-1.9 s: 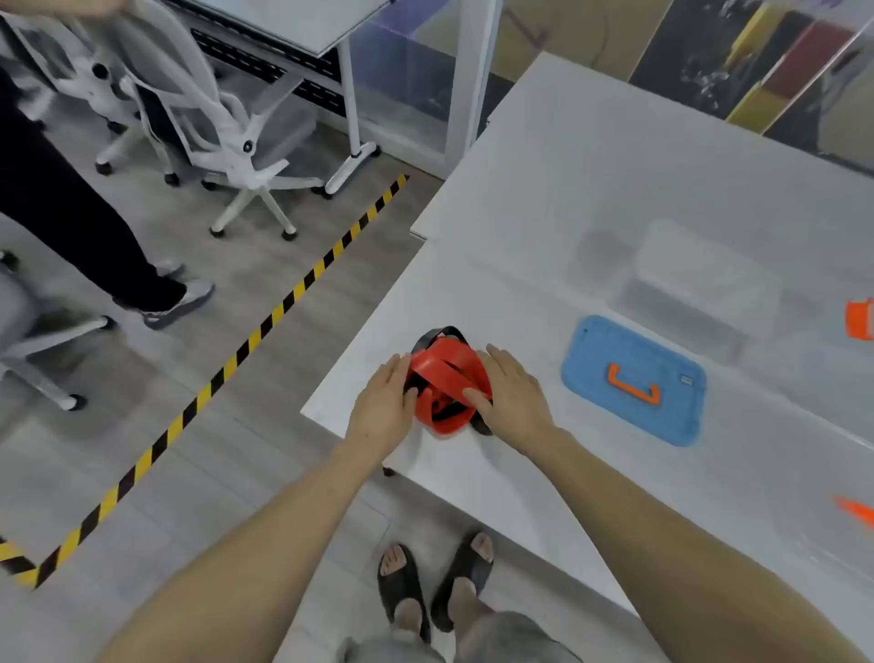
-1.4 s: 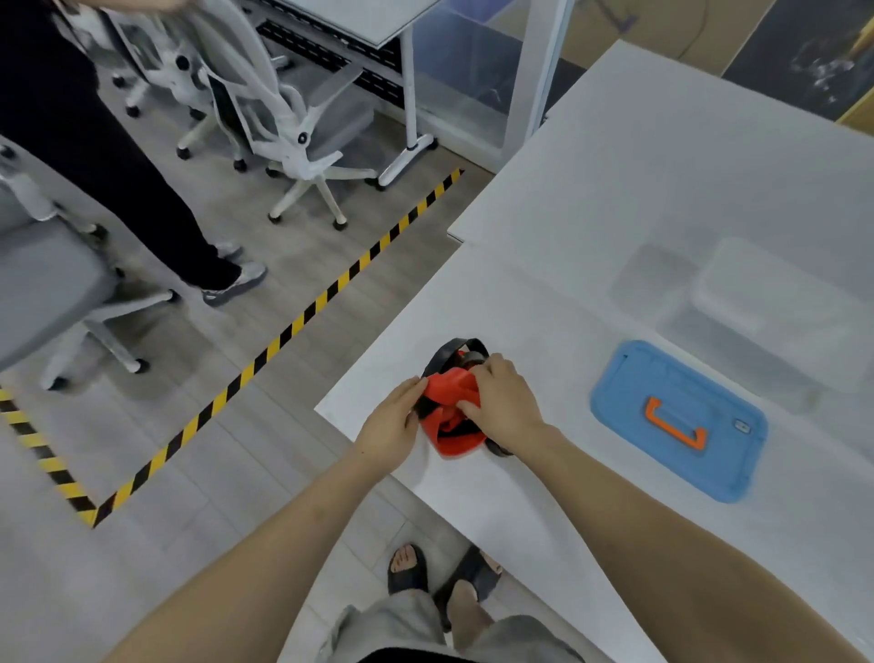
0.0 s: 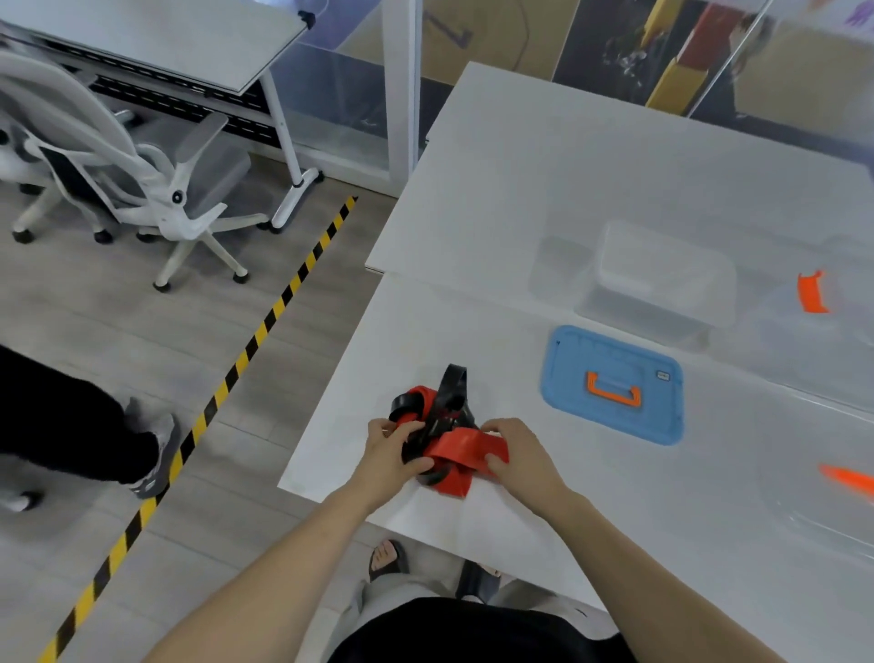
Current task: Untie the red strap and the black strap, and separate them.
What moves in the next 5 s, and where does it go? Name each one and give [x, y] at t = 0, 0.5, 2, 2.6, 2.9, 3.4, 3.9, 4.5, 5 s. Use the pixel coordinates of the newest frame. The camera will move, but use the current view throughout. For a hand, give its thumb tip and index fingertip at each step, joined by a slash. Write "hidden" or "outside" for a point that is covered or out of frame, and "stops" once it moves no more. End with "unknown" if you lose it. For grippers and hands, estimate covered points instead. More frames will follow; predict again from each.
red strap: [459, 446] [466, 453] [473, 445] [464, 464] [458, 458] [470, 454] [495, 440] [463, 465] [491, 435]
black strap: [437, 417] [444, 427] [413, 461] [401, 472] [402, 457] [418, 436] [419, 417] [413, 454] [417, 445]
left hand: [431, 462]/[421, 426] [421, 449]/[433, 427] [386, 467]/[363, 449] [389, 465]/[355, 458] [404, 439]/[369, 429] [405, 411]/[396, 398] [395, 432]/[400, 415] [405, 456]/[400, 441] [403, 433]/[405, 437]
right hand: [490, 457]/[481, 434] [470, 466]/[479, 437] [461, 426]/[482, 394] [398, 429]/[385, 414] [415, 413]/[413, 414] [456, 410]/[458, 411] [497, 424]/[497, 417] [453, 441]/[442, 429] [524, 406]/[517, 416]

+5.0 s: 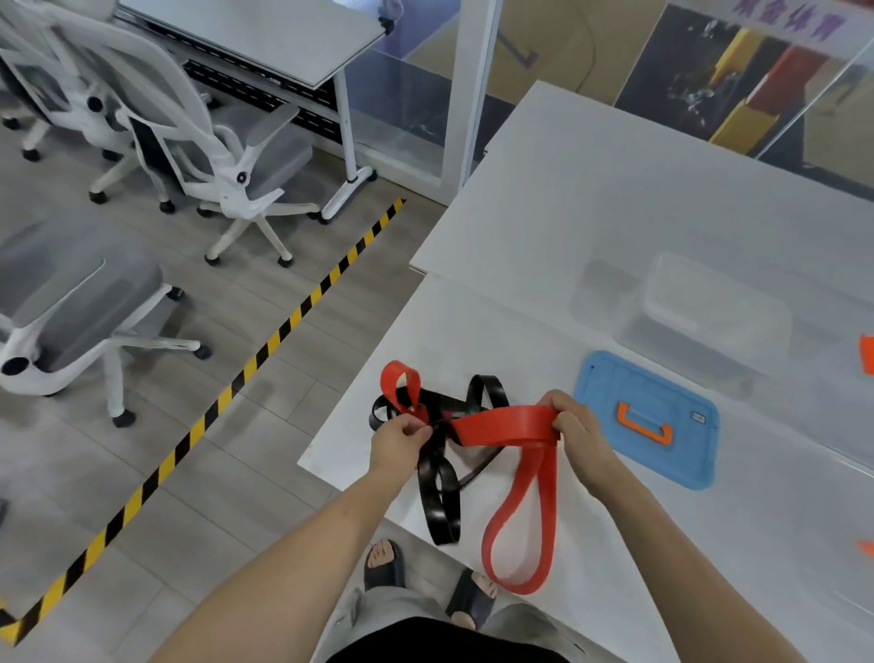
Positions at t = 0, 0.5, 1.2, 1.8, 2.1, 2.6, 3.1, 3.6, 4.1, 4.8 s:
red strap: [519, 444] [503, 430] [506, 458] [525, 458] [517, 480] [523, 475] [533, 458] [525, 441] [539, 461] [543, 486]
left hand: [428, 430]/[430, 434] [435, 410]/[431, 421] [422, 423]/[422, 400] [416, 410]/[422, 410] [417, 385]/[416, 394] [420, 383]/[412, 393] [420, 395]/[425, 382] [431, 433]/[448, 421] [415, 422]/[424, 402] [468, 457]/[480, 436]
right hand: [556, 421]/[548, 430] [554, 380]/[569, 380] [509, 481]/[506, 467] [470, 446]/[469, 434] [478, 430]/[480, 428] [482, 423]/[493, 424] [528, 403]/[529, 405] [535, 392]/[537, 408] [550, 442]/[556, 446] [523, 517]/[579, 464]

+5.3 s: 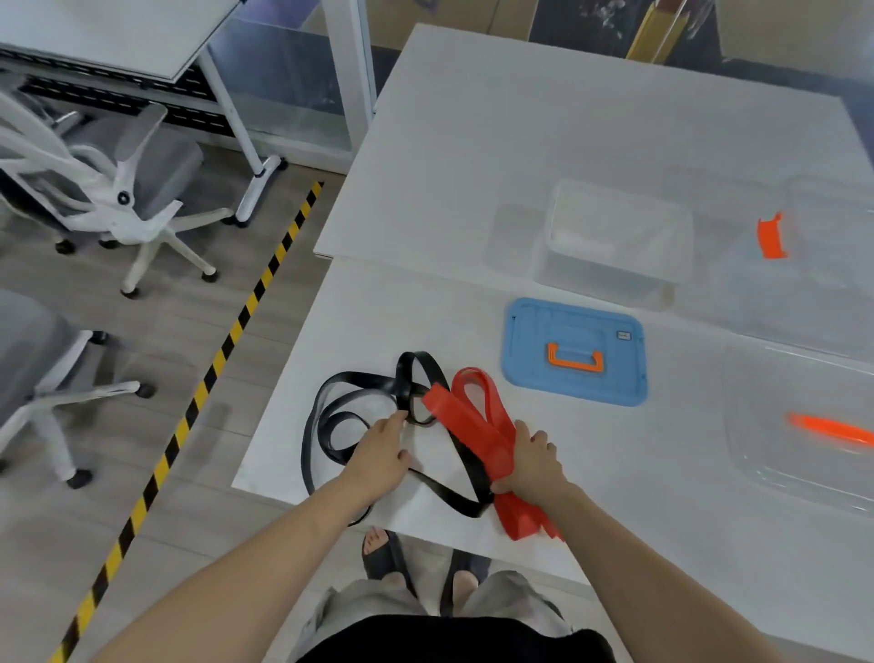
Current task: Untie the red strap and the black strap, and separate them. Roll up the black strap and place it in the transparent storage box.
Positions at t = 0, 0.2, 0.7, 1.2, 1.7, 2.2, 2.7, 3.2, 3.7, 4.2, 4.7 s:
red strap: [489, 444] [489, 444] [509, 439] [555, 464] [551, 468] [582, 470] [562, 467] stops
black strap: [389, 431] [387, 432] [389, 429] [390, 428] [391, 432] [389, 434] [384, 434] [387, 436] [395, 436] [395, 430] [526, 405]
left hand: [401, 449]/[401, 409] [403, 450]/[406, 415] [416, 446]/[415, 409] [467, 450]/[466, 413] [457, 462]/[455, 425] [404, 463]/[404, 428] [329, 472]/[311, 461] [352, 454]/[370, 435] [367, 473]/[381, 446] [322, 461]/[322, 440] [420, 418]/[418, 380]
right hand: [491, 490]/[520, 430] [489, 479]/[515, 448] [524, 473]/[533, 423] [586, 484]/[585, 441] [564, 499]/[570, 423] [500, 455]/[501, 406] [396, 419]/[436, 375] [388, 398]/[410, 407] [364, 416]/[406, 399] [386, 424]/[398, 408] [520, 429]/[529, 398]

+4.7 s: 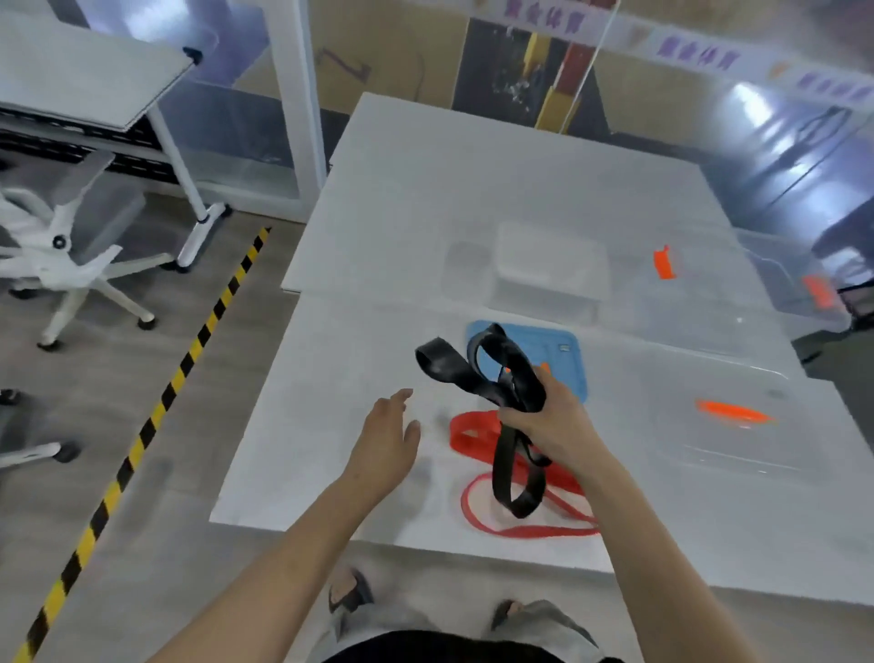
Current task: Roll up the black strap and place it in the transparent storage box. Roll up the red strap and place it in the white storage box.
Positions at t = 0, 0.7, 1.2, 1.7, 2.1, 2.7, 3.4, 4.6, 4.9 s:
red strap: [519, 472] [519, 472] [519, 472] [519, 472] [519, 472] [519, 472] [519, 472] [558, 467] [604, 455]
black strap: [503, 399] [823, 495] [835, 528] [799, 529] [817, 535] [817, 518] stops
left hand: [413, 419]/[407, 387] [696, 516]/[669, 475] [740, 540]/[721, 498] [735, 548]/[716, 507] [744, 547]/[726, 505] [721, 538]/[708, 495] [513, 548]/[495, 494] [549, 429]/[550, 431] [604, 383]/[606, 378]
right hand: [503, 414]/[508, 388] [832, 508]/[828, 477] [850, 535]/[822, 501] [782, 550]/[772, 486] [792, 538]/[784, 492] [772, 527]/[761, 498] [567, 534]/[555, 489] [594, 486]/[604, 466] [640, 446]/[655, 425]

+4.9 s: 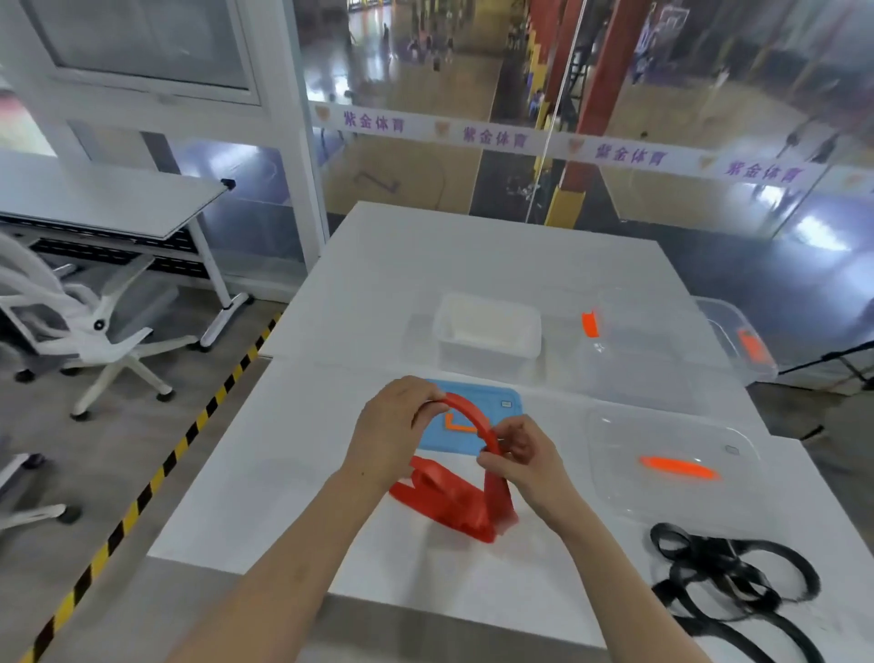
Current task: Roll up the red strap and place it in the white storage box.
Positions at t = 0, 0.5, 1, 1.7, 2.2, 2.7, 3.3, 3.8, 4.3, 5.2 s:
red strap: [467, 478] [481, 459] [479, 453] [478, 454] [471, 449] [474, 443] [471, 440] [469, 430] [471, 443] [458, 429]
left hand: [436, 402]/[439, 399] [462, 404]/[451, 397] [474, 383]/[464, 372] [480, 386]/[462, 364] [465, 366]/[468, 347] [464, 357]/[467, 325] [467, 350]/[467, 319] [444, 342]/[442, 313] [474, 416]/[472, 380] [451, 385]/[454, 346]
right hand: [482, 463]/[493, 443] [503, 382]/[509, 366] [494, 362]/[497, 343] [482, 370]/[490, 354] [475, 388]/[488, 366] [482, 393]/[497, 351] [482, 400]/[484, 364] [493, 377]/[499, 352] [474, 410]/[471, 383] [477, 389]/[475, 361]

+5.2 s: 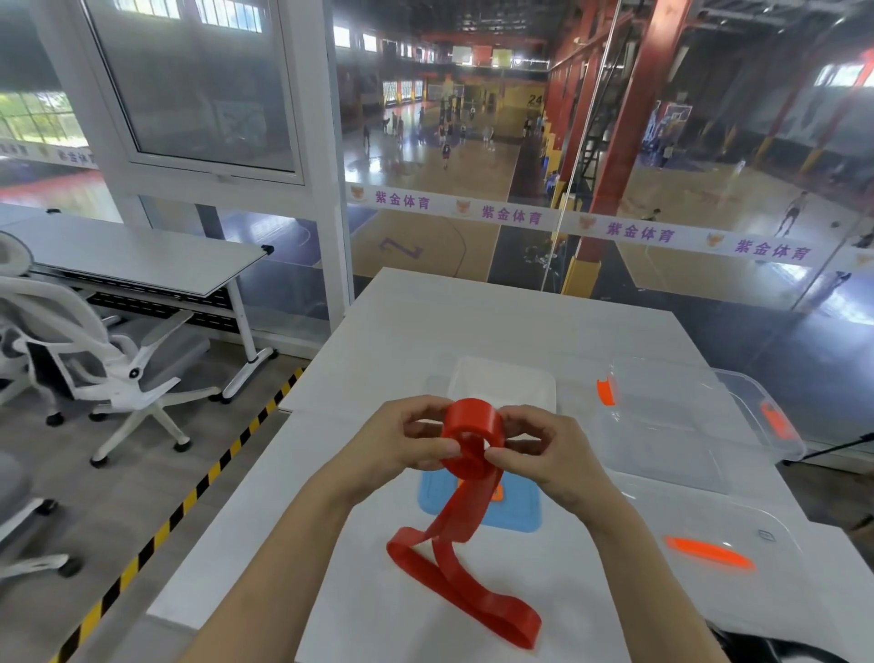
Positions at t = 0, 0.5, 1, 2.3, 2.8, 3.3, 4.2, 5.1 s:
red strap: [468, 492] [468, 490] [483, 465] [492, 435] [490, 427] [490, 426] [497, 427] [486, 431]
left hand: [462, 446]/[465, 408] [469, 436]/[474, 412] [458, 414]/[467, 397] [462, 386]/[460, 366] [445, 388]/[452, 366] [446, 390]/[451, 368] [458, 413]/[471, 386] [464, 424]/[470, 392]
right hand: [487, 452]/[486, 424] [483, 460]/[479, 426] [501, 442]/[502, 414] [504, 437]/[504, 404] [507, 429]/[511, 391] [520, 414]/[520, 386] [552, 392]/[549, 369] [505, 428]/[506, 401]

